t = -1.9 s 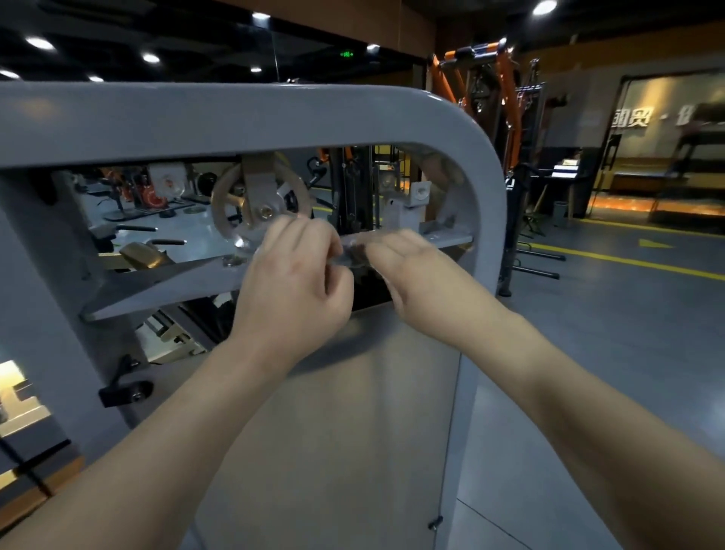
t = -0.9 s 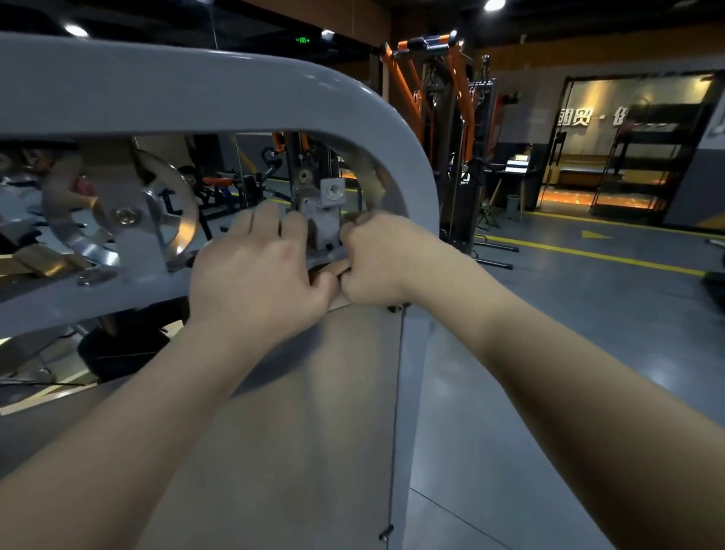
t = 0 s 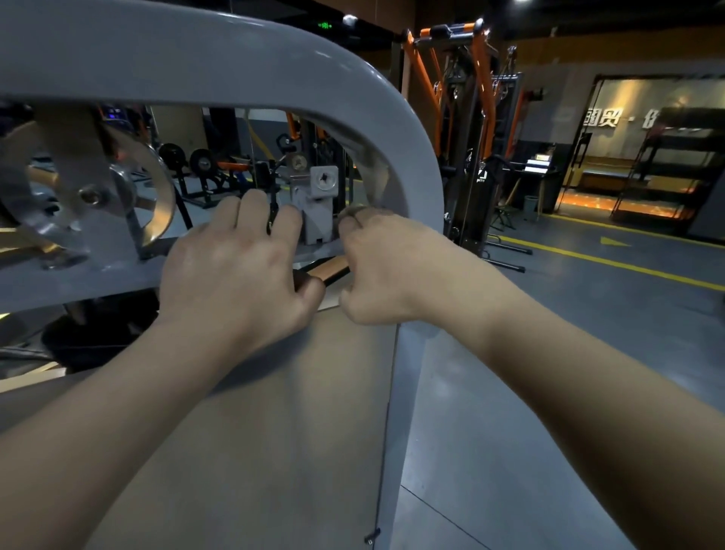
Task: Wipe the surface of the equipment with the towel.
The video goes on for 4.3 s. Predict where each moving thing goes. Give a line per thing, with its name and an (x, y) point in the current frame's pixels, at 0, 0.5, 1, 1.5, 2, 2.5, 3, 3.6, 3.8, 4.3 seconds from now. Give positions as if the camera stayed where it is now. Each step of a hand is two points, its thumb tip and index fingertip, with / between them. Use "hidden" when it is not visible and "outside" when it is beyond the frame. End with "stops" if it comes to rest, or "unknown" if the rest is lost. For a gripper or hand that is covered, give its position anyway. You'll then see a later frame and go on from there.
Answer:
small white towel: (353, 211) (350, 226) (339, 242) (353, 240) (367, 238) (354, 239) (340, 241) hidden hidden hidden
left hand: (305, 272)/(267, 233) (301, 283)/(271, 233) (289, 283)/(266, 241) (286, 285)/(265, 247) (295, 290)/(271, 239) (285, 297)/(269, 253) (269, 353)/(272, 292) (189, 435)/(191, 333) (119, 460)/(113, 359) (5, 491)/(17, 399)
right hand: (343, 283)/(344, 240) (349, 297)/(348, 243) (334, 285)/(338, 262) (336, 274)/(348, 271) (412, 278)/(374, 226) (367, 265)/(353, 262) (379, 298)/(345, 252) (324, 357)/(320, 306) (269, 373)/(282, 315) (222, 390)/(234, 321)

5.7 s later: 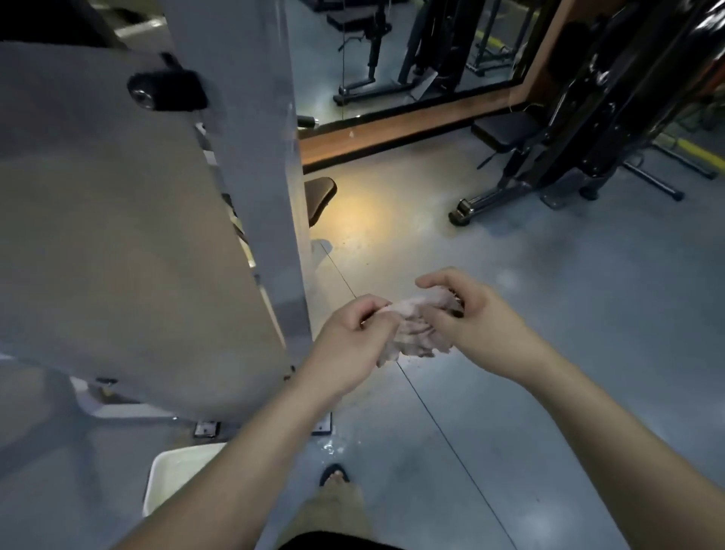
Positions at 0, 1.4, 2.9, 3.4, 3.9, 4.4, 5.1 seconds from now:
small white towel: (417, 324) (381, 160) outside outside outside outside outside
left hand: (391, 315)/(401, 322) (336, 183)/(355, 180) outside (257, 41)/outside (245, 42)/outside (245, 42)/outside (241, 35)/outside
right hand: (427, 308)/(417, 288) (372, 158)/(359, 131) outside outside outside outside outside

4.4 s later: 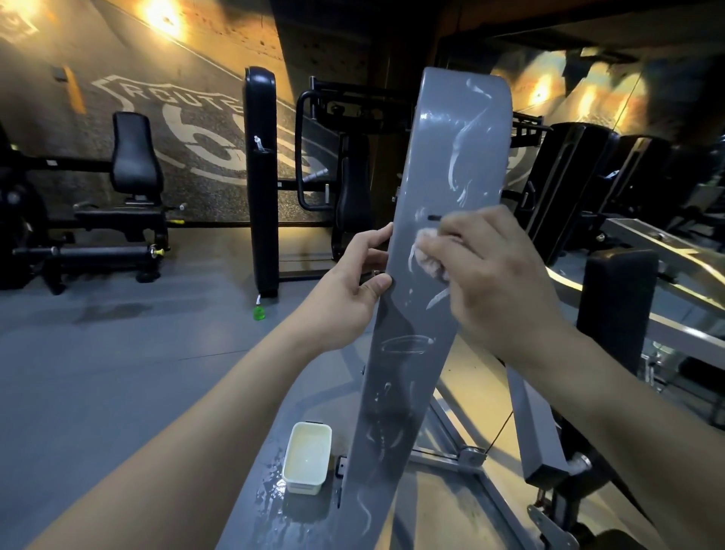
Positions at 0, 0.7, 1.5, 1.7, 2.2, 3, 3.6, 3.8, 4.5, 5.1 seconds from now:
small white towel: (428, 253) (421, 234) (418, 279) (420, 281) (413, 298) (407, 343) (446, 292) (434, 324) (452, 279) (439, 305)
right hand: (463, 255)/(435, 235) (452, 231)/(425, 222) (451, 281)/(424, 276) (449, 280)/(427, 282) (447, 304)/(422, 296) (435, 345)/(416, 343) (477, 289)/(457, 276) (457, 316)/(437, 324) (468, 277)/(454, 270) (452, 300)/(439, 291)

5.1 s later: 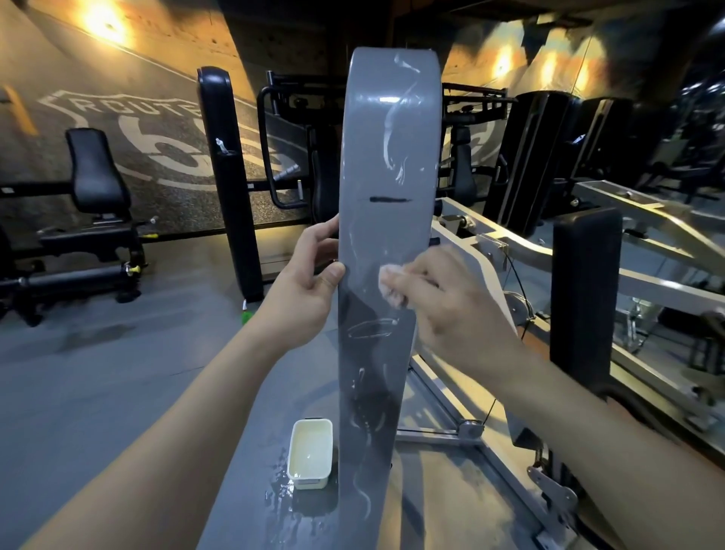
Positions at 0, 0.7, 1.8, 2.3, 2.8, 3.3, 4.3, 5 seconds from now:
small white towel: (392, 285) (375, 307) (392, 288) (392, 255) (390, 377) (381, 395) (382, 386) (376, 341)
left hand: (337, 265)/(342, 222) (336, 266)/(343, 221) (335, 265)/(341, 220) (333, 266)/(340, 240) (349, 377)/(361, 345) (361, 398)/(366, 378) (344, 373)/(362, 368) (354, 305)/(353, 306)
right hand: (404, 278)/(391, 271) (406, 306)/(383, 303) (423, 281)/(398, 278) (426, 264)/(404, 254) (388, 358)/(380, 356) (394, 367)/(386, 383) (392, 371)/(371, 381) (379, 321)/(372, 316)

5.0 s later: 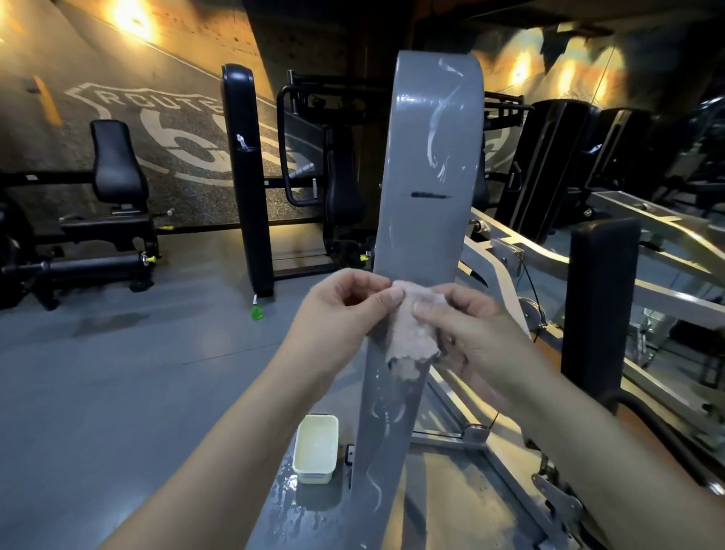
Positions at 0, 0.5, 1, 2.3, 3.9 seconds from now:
small white towel: (412, 327) (402, 204) (394, 185) (395, 265) (408, 294)
left hand: (393, 292)/(391, 293) (351, 255)/(358, 245) (349, 263)/(369, 255) (361, 244)/(394, 235) (367, 237)/(395, 247)
right hand: (417, 308)/(409, 304) (435, 214)/(418, 187) (423, 194)/(408, 167) (409, 263)/(400, 244) (436, 294)/(416, 283)

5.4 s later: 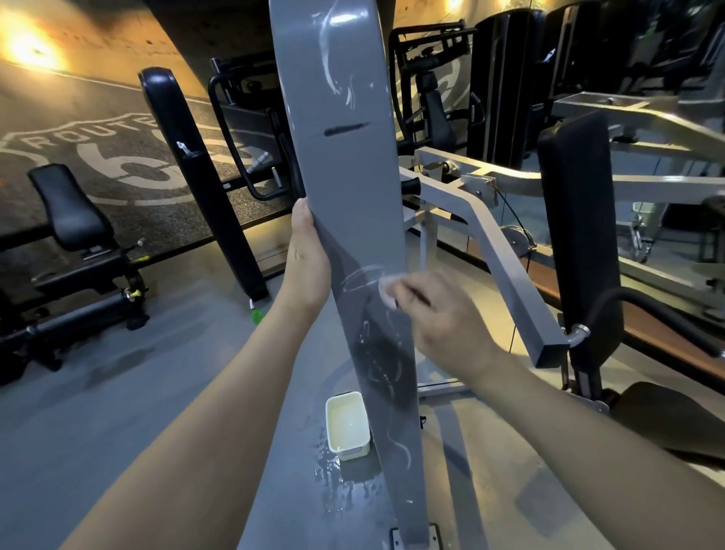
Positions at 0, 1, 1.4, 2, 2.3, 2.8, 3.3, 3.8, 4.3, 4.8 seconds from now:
small white towel: (390, 290) (372, 278) (378, 261) (355, 237) (363, 281) (361, 275) (361, 321) (348, 290) (343, 283) (346, 329)
left hand: (302, 203)/(347, 194) (303, 208)/(345, 197) (300, 210)/(337, 200) (301, 207)/(336, 201) (300, 198)/(334, 197) stops
right hand: (401, 294)/(391, 290) (402, 277)/(380, 271) (413, 264)/(385, 249) (396, 244)/(368, 236) (396, 281)/(370, 276) (393, 278)/(370, 262) (385, 321)/(366, 311) (374, 289)/(356, 282) (363, 281)/(352, 271) (354, 319)/(355, 318)

